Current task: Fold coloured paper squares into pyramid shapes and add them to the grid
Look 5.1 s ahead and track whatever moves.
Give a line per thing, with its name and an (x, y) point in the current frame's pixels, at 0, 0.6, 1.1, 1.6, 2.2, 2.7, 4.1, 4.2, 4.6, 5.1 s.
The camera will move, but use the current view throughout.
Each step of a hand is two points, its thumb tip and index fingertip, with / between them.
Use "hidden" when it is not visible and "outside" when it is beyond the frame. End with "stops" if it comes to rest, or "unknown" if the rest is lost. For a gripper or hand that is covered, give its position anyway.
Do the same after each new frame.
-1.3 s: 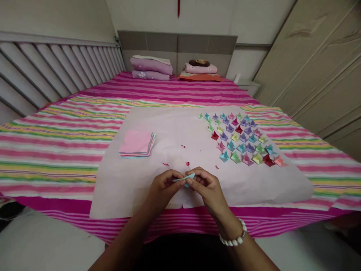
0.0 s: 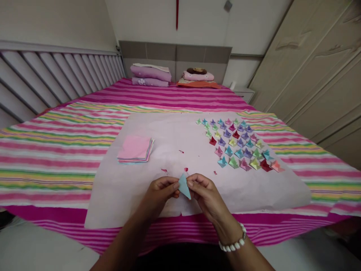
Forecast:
light blue origami paper: (184, 186) (189, 179) (185, 185) (184, 177) (184, 183) (184, 178) (183, 186) (184, 185) stops
left hand: (181, 184)/(182, 184) (186, 183)/(182, 174) (182, 184)/(183, 178) (179, 181)/(181, 181) (184, 180)/(181, 171) (180, 181)/(177, 173) (183, 186)/(181, 185) (182, 185)/(183, 186) (184, 186)/(177, 184) (180, 182)/(179, 181)
right hand: (187, 182)/(187, 185) (187, 183)/(186, 183) (187, 182)/(185, 180) (186, 182)/(184, 180) (179, 188)/(179, 197) (181, 182)/(180, 193) (186, 186)/(186, 184) (187, 187)/(187, 184) (185, 185)/(187, 177) (185, 182)/(189, 176)

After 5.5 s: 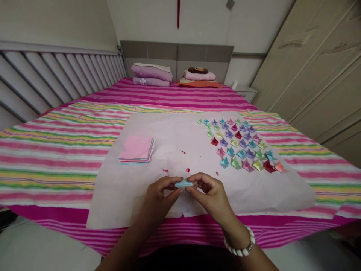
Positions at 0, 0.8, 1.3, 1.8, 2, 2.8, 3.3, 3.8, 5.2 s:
light blue origami paper: (184, 184) (182, 191) (179, 188) (185, 180) (186, 176) (182, 165) stops
left hand: (182, 189)/(183, 180) (181, 188)/(181, 194) (177, 177)/(175, 192) (180, 182)/(183, 181) (182, 175)/(185, 176) (180, 164)/(181, 164) (176, 166)/(179, 164) (177, 167)/(179, 165) (179, 164)/(181, 167)
right hand: (186, 187)/(187, 181) (184, 189)/(186, 193) (182, 184)/(188, 192) (186, 178)/(190, 184) (186, 171)/(188, 179) (183, 164)/(182, 164) (187, 165)/(185, 165) (188, 166)/(185, 165) (186, 168)/(182, 166)

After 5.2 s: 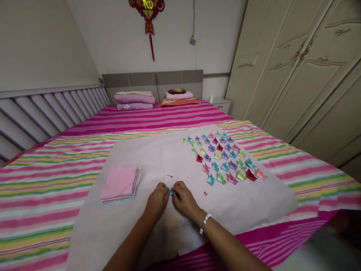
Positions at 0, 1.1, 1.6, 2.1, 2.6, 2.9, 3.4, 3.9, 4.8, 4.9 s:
light blue origami paper: (171, 192) (186, 145) (184, 144) stops
pink paper square: (120, 182) (120, 182) (120, 182) (120, 182) (120, 182) (120, 182) (120, 182) (120, 179) (106, 184) (110, 186)
left hand: (168, 191)/(171, 193) (163, 187)/(163, 179) (163, 187)/(164, 179) (162, 186)/(164, 180) (131, 193)/(128, 183) (131, 195)/(127, 183) (126, 196)/(126, 185) (124, 193)/(127, 186) (95, 183)/(101, 184) (97, 185)/(103, 181)
right hand: (175, 194)/(171, 194) (186, 148)/(188, 145) (185, 147)/(187, 146) (165, 171)/(164, 170) (144, 190)/(139, 187) (137, 195)/(133, 184) (138, 197)/(131, 186) (138, 197)/(131, 186) (135, 196)/(134, 183) (137, 191)/(136, 182)

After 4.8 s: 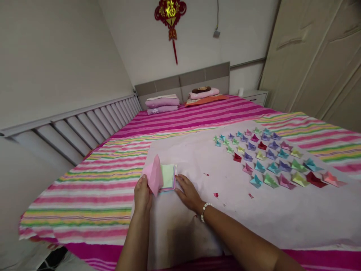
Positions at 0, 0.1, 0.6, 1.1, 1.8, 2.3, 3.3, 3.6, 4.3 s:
pink paper square: (154, 175) (158, 177) (190, 182) (198, 186) (208, 196) (208, 195) (200, 188) (192, 188) (193, 183)
left hand: (145, 174)/(150, 175) (147, 176)/(151, 173) (170, 174)/(177, 172) (188, 183)/(183, 173) (189, 190)/(186, 196) (199, 208)/(189, 182) (190, 187)/(187, 176) (194, 188)/(195, 188) (201, 195)/(202, 191)
right hand: (176, 188)/(174, 177) (178, 184)/(176, 176) (203, 182)/(207, 189) (205, 194)/(206, 174) (218, 189)/(213, 184) (217, 188)/(217, 186) (212, 189)/(213, 186) (217, 191)/(214, 173) (210, 196)/(212, 198)

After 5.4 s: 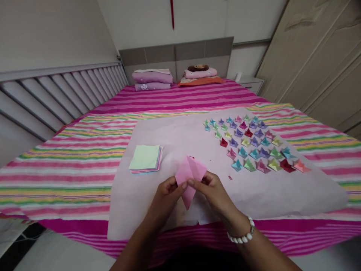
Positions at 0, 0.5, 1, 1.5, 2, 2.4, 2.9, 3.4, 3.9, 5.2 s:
pink paper square: (190, 178) (192, 182) (194, 182) (192, 179) (192, 183) (195, 187) (194, 184) (196, 188) (193, 183) (184, 186)
left hand: (188, 182)/(189, 181) (186, 185)/(185, 171) (188, 186)/(185, 174) (184, 179)/(184, 185) (184, 181)/(185, 187) (186, 183)/(188, 190) (187, 182)/(187, 188) (188, 184)/(189, 192) (186, 181)/(188, 185) (187, 185)/(185, 175)
right hand: (188, 180)/(188, 176) (197, 170)/(200, 181) (197, 173)/(200, 160) (189, 179)/(195, 183) (198, 170)/(196, 182) (197, 171)/(198, 181) (195, 174)/(196, 181) (197, 171)/(197, 179) (192, 182)/(192, 180) (193, 187)/(184, 183)

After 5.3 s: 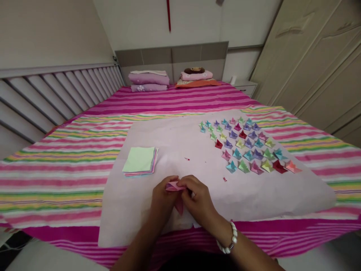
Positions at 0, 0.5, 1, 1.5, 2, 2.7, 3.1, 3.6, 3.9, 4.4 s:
pink paper square: (177, 190) (179, 190) (183, 183) (183, 178) (185, 179) (184, 184) (183, 183) (183, 181) (184, 184) (184, 186)
left hand: (181, 187)/(179, 178) (178, 188)/(181, 180) (183, 188)/(181, 177) (186, 186)/(183, 176) (183, 192)/(184, 183) (179, 192)/(188, 186) (184, 189)/(186, 186) (183, 187)/(181, 176) (183, 187)/(183, 184) (179, 182)/(178, 181)
right hand: (186, 191)/(176, 186) (189, 186)/(181, 185) (197, 173)/(191, 170) (182, 190)/(187, 191) (183, 194)/(183, 190) (189, 184)/(188, 198) (190, 185)/(189, 201) (185, 189)/(187, 188) (184, 190)/(187, 182) (188, 184)/(193, 186)

